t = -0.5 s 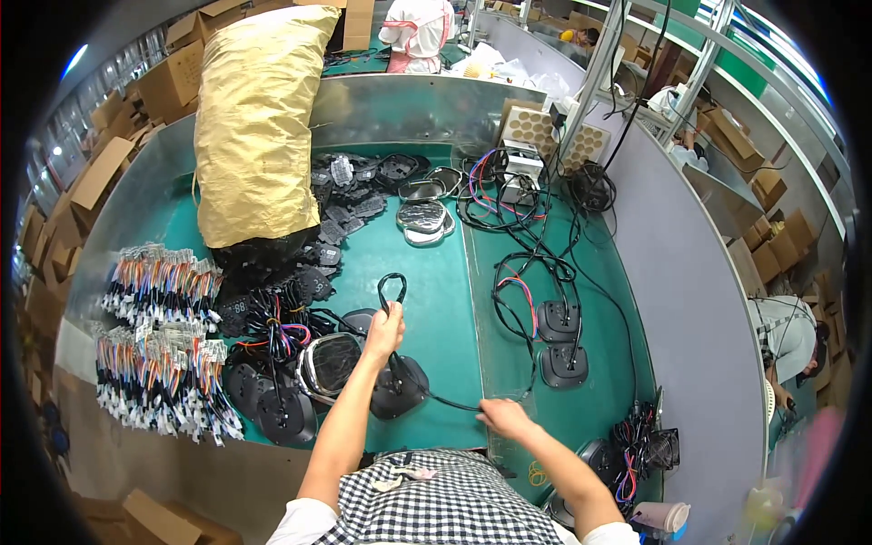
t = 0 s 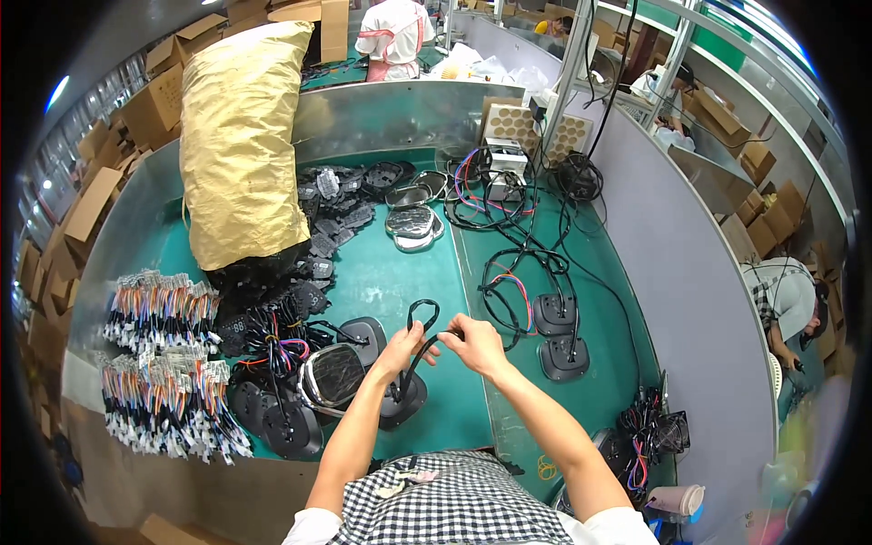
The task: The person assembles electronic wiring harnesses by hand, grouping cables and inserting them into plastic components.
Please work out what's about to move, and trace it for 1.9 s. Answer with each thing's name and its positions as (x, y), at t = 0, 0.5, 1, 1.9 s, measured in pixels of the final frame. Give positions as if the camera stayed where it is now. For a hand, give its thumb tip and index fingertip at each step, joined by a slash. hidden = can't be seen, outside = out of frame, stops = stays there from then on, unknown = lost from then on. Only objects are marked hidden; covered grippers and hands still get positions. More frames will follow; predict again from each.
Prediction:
black cable attached to a plastic base: (417, 346) (420, 342) (389, 330) (413, 349)
left hand: (421, 321)/(427, 341) (442, 359)/(437, 344) (405, 323)/(409, 331) (432, 364)/(423, 362)
right hand: (441, 340)/(453, 335) (426, 302)/(430, 310) (435, 345)/(437, 335) (424, 313)/(422, 318)

